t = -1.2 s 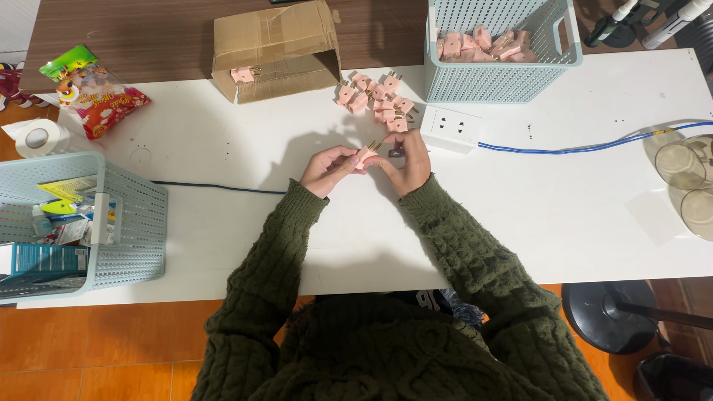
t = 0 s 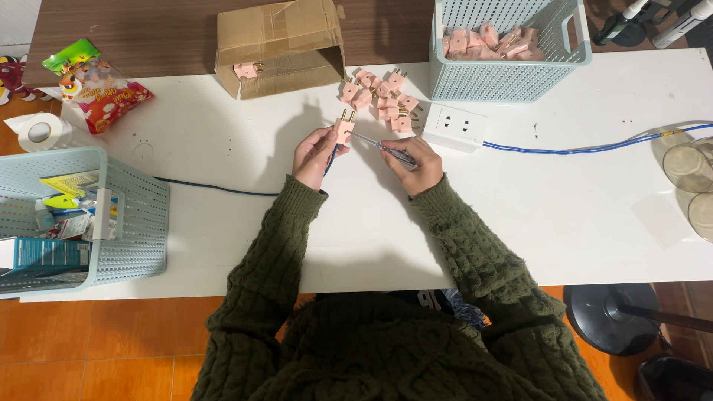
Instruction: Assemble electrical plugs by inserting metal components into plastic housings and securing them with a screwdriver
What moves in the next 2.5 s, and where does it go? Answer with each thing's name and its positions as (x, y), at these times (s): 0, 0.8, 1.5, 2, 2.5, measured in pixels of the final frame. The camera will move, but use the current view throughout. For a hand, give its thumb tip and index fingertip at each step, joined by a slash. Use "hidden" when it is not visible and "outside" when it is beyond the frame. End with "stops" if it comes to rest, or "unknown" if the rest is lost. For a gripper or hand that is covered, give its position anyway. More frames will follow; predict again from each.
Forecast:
left hand: (334, 134)/(340, 129) (353, 146)/(347, 137) (349, 143)/(344, 136) (350, 144)/(345, 137) (340, 139)/(338, 132)

